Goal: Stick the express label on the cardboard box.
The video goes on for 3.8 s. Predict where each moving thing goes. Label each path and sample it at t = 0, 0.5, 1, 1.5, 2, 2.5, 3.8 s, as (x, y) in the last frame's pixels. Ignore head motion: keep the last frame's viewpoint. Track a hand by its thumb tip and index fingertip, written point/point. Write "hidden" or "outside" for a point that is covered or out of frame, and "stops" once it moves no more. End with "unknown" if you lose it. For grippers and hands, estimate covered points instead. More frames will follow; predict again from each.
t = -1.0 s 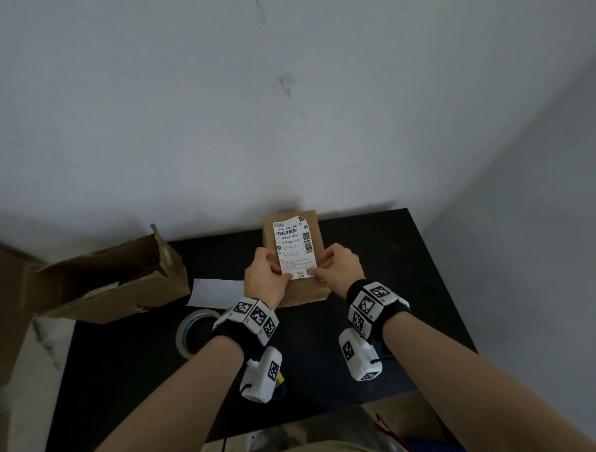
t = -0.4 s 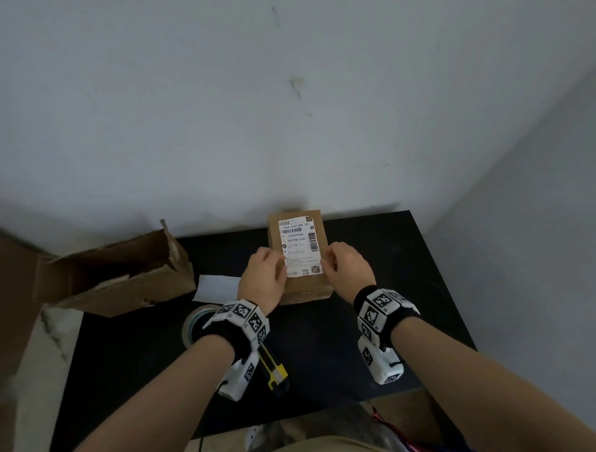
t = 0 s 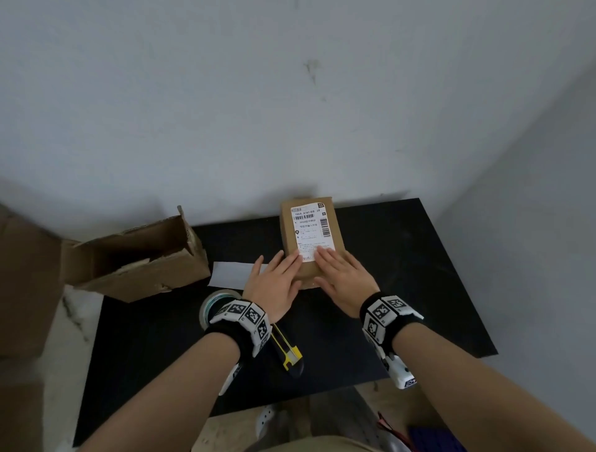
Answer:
left hand: (301, 279)/(301, 252) (301, 256)/(302, 239) (304, 244)/(296, 209) (305, 244)/(296, 204) (304, 246)/(304, 204) (305, 274)/(311, 243) (300, 267)/(310, 247)
right hand: (317, 277)/(317, 250) (324, 266)/(327, 242) (319, 231)/(320, 210) (300, 225)/(298, 204) (311, 220)/(309, 203) (312, 223)/(308, 205) (324, 252)/(323, 230)

